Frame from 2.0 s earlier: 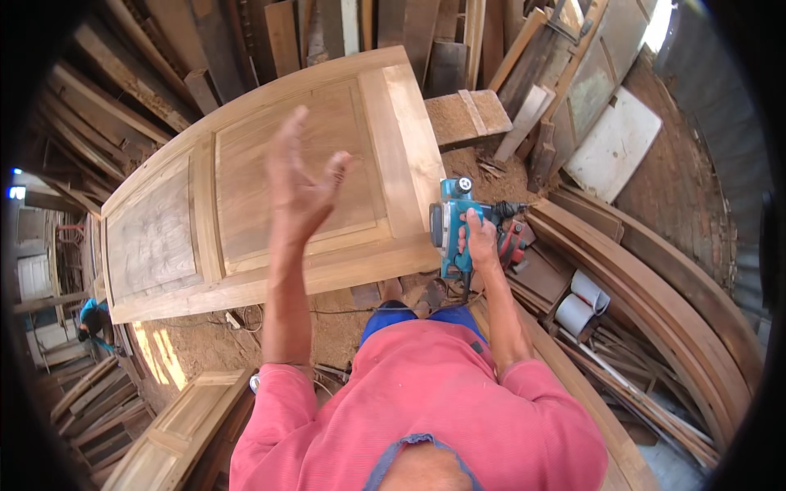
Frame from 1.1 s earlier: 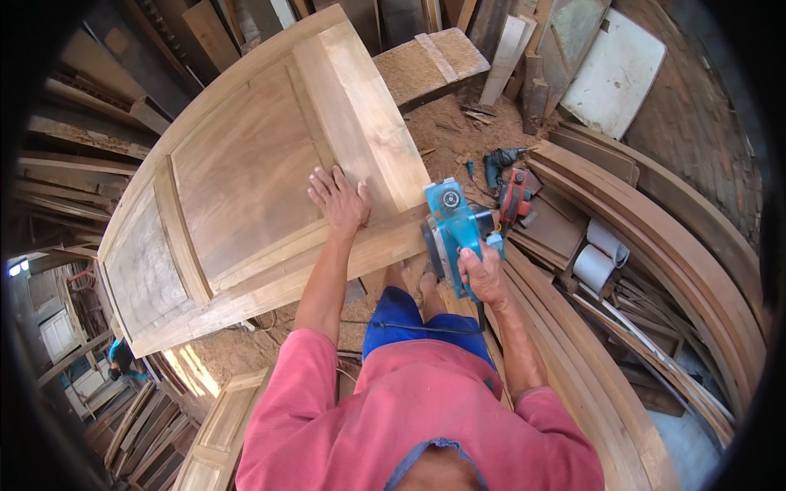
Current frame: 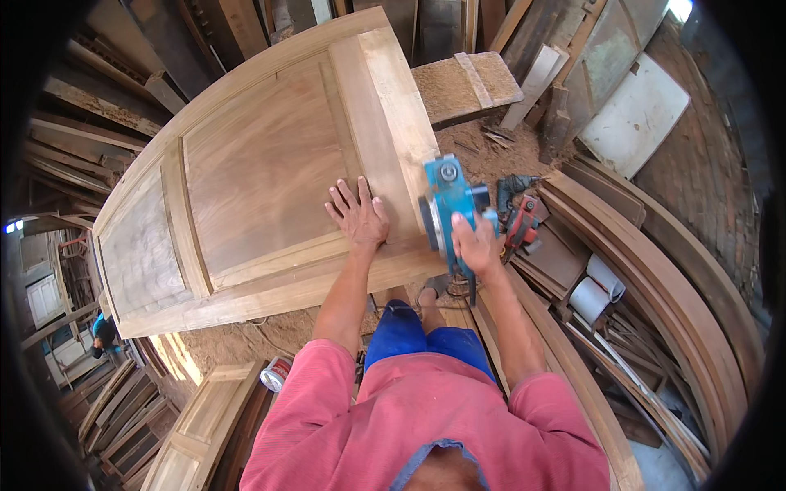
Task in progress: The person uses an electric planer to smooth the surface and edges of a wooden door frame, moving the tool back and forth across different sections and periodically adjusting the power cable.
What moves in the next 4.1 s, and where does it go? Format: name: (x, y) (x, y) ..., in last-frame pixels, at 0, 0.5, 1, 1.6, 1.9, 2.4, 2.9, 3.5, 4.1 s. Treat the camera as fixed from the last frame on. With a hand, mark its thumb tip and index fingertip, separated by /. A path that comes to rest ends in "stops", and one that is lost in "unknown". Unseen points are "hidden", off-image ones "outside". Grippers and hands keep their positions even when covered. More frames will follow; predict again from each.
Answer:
teal electric planer: (454, 218) (453, 207) (420, 96) (451, 251) (446, 240) (427, 160) (459, 209) (452, 216) (454, 218)
black power cable: (418, 307) (418, 307) (418, 307) (418, 307) (418, 307) (418, 307) (373, 353) (287, 366) (253, 340)
left hand: (376, 201)/(359, 178) (378, 202)/(361, 179) (380, 204)/(362, 180) (370, 201)/(359, 176) (371, 204)/(359, 179) (371, 204)/(357, 178) (410, 337)/(408, 320) (284, 326)/(278, 323) (264, 278)/(252, 271)
right hand: (455, 216)/(456, 233) (453, 212)/(453, 225) (408, 68)/(415, 91) (448, 274)/(449, 275) (443, 261)/(448, 263) (430, 138)/(428, 159) (478, 185)/(464, 196) (461, 194)/(458, 205) (461, 194)/(459, 206)

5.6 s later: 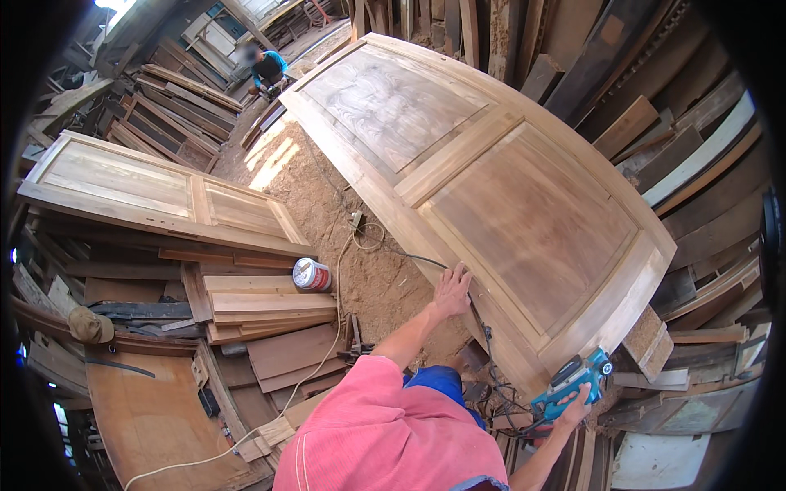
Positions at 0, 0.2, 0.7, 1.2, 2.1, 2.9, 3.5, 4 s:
teal electric planer: (574, 384) (572, 390) (572, 402) (549, 406) (549, 393) (536, 392) (547, 398) (538, 343)
black power cable: (481, 322) (486, 326) (491, 351) (486, 406) (486, 406) (437, 342) (396, 318) (398, 330)
left hand: (464, 296)/(469, 271) (469, 305)/(481, 281) (506, 345)/(518, 321) (545, 315)/(551, 286) (539, 307)/(544, 279) (437, 330)/(453, 344) (344, 256)/(352, 256) (350, 290)/(352, 290)
right hand: (589, 383)/(579, 384) (590, 391)/(581, 389) (586, 411)/(572, 405) (544, 418)/(532, 417) (549, 401)/(536, 404) (569, 384)/(556, 390) (575, 386)/(565, 394) (549, 326)/(549, 337)

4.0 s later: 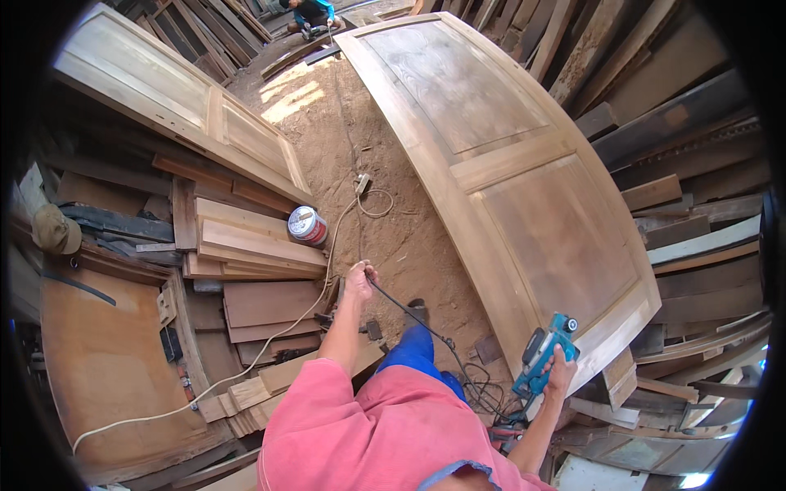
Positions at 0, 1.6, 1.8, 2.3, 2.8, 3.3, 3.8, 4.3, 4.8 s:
teal electric planer: (545, 356) hidden hidden hidden hidden hidden hidden (537, 289) (541, 316)
black power cable: (411, 314) (348, 170) (356, 127) (289, 80) (285, 63) (285, 63) (285, 63) (285, 63) (422, 166)
white power strip with cord: (362, 184) (366, 184) (380, 183) (352, 170) (354, 197) (355, 193) (339, 204) (341, 213) (347, 214)
left hand: (363, 259)/(366, 260) (352, 163)/(363, 165) (379, 164)/(388, 171) (329, 172)/(345, 173) (315, 146)/(329, 149) (313, 144)/(327, 142) (320, 160)/(322, 164) (323, 179)/(321, 186) (401, 217)/(398, 222)
right hand: (559, 344)/(556, 354) (370, 162)/(373, 175) (373, 149)/(372, 157) (331, 118)/(327, 128) (333, 124)/(335, 119) (322, 141)/(327, 134) (362, 133)/(370, 135) (552, 255)/(568, 271) (561, 310)/(576, 318)

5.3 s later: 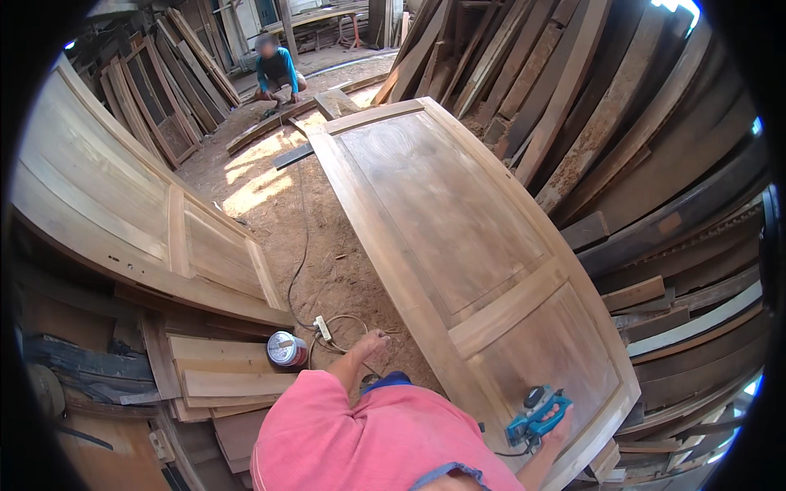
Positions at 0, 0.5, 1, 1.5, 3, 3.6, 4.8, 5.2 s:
teal electric planer: (538, 416) (530, 371) (502, 433) (485, 487) outside outside (539, 484) (534, 484)
black power cable: (387, 335) (362, 366) (399, 375) (417, 415) (417, 415) (399, 420) (405, 448) (407, 431)
left hand: (390, 339)/(386, 341) (339, 387)/(337, 391) (359, 360)/(353, 349) (432, 377)/(443, 353) (499, 463)/(521, 442) (370, 386)/(370, 381) (385, 450)/(389, 439) (382, 432)/(387, 420)
right hand: (571, 402)/(558, 410) (569, 355)/(553, 364) (544, 423)/(525, 427) outside/(498, 490) outside outside (575, 477)/(560, 478) (572, 477)/(556, 478)

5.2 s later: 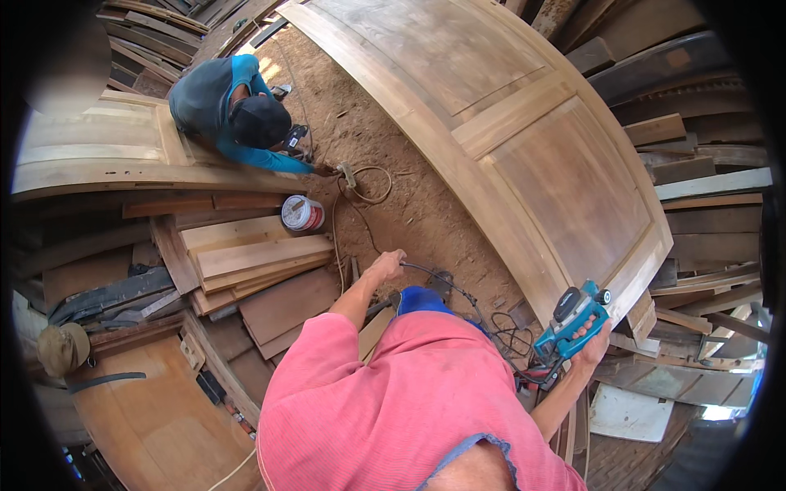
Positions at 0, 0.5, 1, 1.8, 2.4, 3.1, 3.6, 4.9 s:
teal electric planer: (571, 323) (572, 318) (572, 317) (572, 316) (577, 319) (583, 330) (597, 336) (593, 353)
black power cable: (430, 273) (434, 282) (431, 280) (421, 251) (416, 265) (392, 271) (422, 296) (407, 299)
white power strip with cord: (348, 176) (348, 176) (348, 176) (348, 176) (348, 176) (348, 176) (379, 179) (392, 233)
left hand: (399, 269)/(404, 256) (407, 283)/(410, 271) (400, 278)/(402, 267) (382, 217)/(380, 206) (376, 243)/(374, 234) (291, 197)/(297, 194) (335, 255)/(340, 258) (324, 240)/(327, 236)
right hand: (613, 317)/(595, 317) (611, 311)/(594, 311) (611, 310)/(595, 310) (611, 305)/(595, 307) (616, 318)/(602, 320) (625, 329)/(609, 327) (631, 329)/(617, 331) (625, 350)/(612, 349)

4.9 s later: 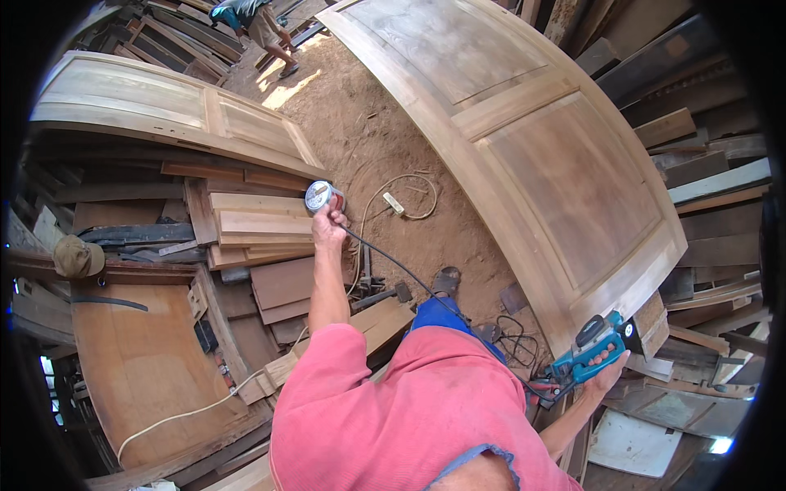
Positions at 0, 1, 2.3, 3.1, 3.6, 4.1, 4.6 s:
teal electric planer: (592, 350) (589, 346) (579, 357) (576, 366) (580, 360) (586, 328) (588, 331)
black power cable: (399, 264) (409, 282) (498, 331) (498, 331) (498, 331) (478, 316) (472, 317)
left hand: (332, 202)/(335, 199) (353, 251)/(357, 252) (480, 249)/(476, 225) (552, 299)/(559, 261) (503, 281)/(497, 261) (476, 297)/(469, 303) (474, 312)/(475, 335)
right hand: (628, 349)/(614, 347) (626, 344)/(611, 345) (598, 361)/(582, 361) (584, 373)/(570, 370) (592, 366)/(580, 365) (614, 329)/(601, 327) (614, 333)/(600, 333)

